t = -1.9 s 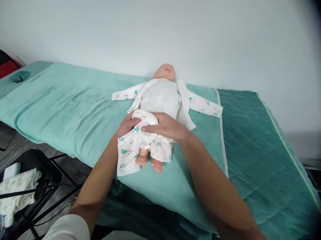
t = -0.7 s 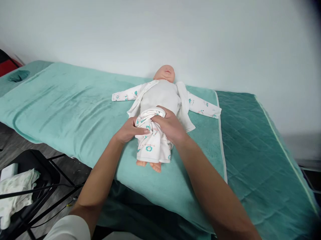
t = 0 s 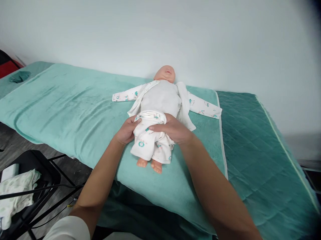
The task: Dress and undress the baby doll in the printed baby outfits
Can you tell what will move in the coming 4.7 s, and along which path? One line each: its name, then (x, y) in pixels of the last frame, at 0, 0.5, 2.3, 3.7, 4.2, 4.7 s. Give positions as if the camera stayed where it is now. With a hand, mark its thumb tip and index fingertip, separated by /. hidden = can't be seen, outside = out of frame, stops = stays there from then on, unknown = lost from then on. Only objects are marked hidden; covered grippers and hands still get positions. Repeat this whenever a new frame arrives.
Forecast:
printed baby pants: (151, 139) (152, 138) (150, 160) (156, 140) (153, 140) (153, 140)
left hand: (143, 121)/(145, 124) (144, 123)/(147, 120) (139, 163)/(138, 158) (136, 132)/(135, 129) (132, 108)/(130, 104) (132, 90)/(133, 96)
right hand: (148, 130)/(145, 123) (148, 122)/(146, 117) (144, 154)/(151, 148) (168, 120)/(167, 120) (181, 103)/(183, 104) (182, 105)/(186, 107)

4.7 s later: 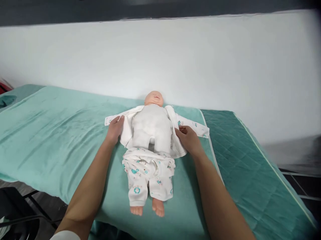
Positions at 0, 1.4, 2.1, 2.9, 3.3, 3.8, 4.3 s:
printed baby pants: (149, 173) (148, 172) (150, 172) (152, 181) (152, 185) (154, 180) (150, 179)
printed long-sleeved baby shirt: (175, 127) (181, 128) stops
left hand: (125, 116)/(126, 121) (125, 110)/(127, 110) (130, 145)/(131, 145) (131, 151)/(131, 152) (134, 165)/(133, 163) (134, 173)/(136, 164) (140, 169)/(138, 167)
right hand: (174, 129)/(177, 129) (170, 155)/(169, 159) (171, 161)/(168, 164) (168, 172)/(169, 166) (163, 175)/(163, 169) (160, 152)/(163, 152) (152, 150)/(151, 152)

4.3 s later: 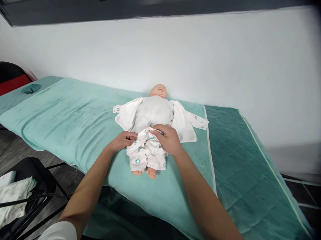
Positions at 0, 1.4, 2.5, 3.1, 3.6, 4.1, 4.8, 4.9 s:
printed baby pants: (147, 149) (151, 138) (151, 138) (151, 139) (151, 138) (151, 137) stops
left hand: (140, 143)/(139, 144) (142, 112)/(140, 115) (142, 118)/(141, 112) (145, 116)/(144, 116) (143, 116)/(144, 115) (139, 110)/(143, 109) (142, 107)/(145, 107) (143, 107)/(145, 108)
right hand: (151, 130)/(150, 132) (170, 121)/(172, 120) (166, 124)/(170, 122) (167, 121)/(171, 121) (170, 120)/(170, 120) (170, 118)/(170, 117) (168, 114)/(170, 114) (167, 114)/(169, 114)

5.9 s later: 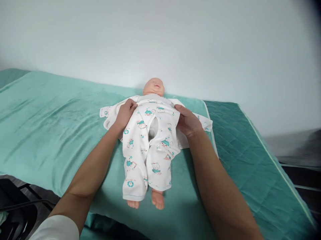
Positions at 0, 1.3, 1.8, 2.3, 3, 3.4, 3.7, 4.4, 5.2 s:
left hand: (136, 105)/(135, 108) (134, 125)/(137, 119) (140, 124)/(143, 119) (142, 123)/(145, 119) (142, 118)/(144, 116) stops

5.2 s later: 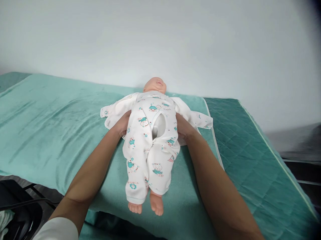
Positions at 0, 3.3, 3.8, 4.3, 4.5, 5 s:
printed long-sleeved baby shirt: (186, 111) hidden (186, 113) (187, 121) stops

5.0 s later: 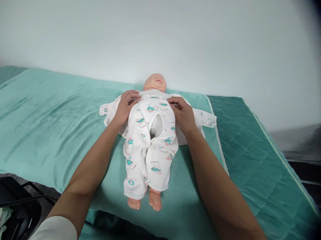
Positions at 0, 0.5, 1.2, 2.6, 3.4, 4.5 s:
printed baby pants: (150, 142) (150, 141) (149, 139) (148, 134) (148, 138) (148, 141)
left hand: (140, 100)/(141, 99) (142, 100)/(138, 101) (139, 95)/(140, 93) (127, 124)/(131, 123) (129, 126)/(133, 122) (127, 128)/(131, 127)
right hand: (168, 105)/(167, 103) (165, 104)/(166, 107) (165, 95)/(166, 97) (136, 188)/(133, 186) (159, 187)/(160, 193) (175, 195)/(177, 200)

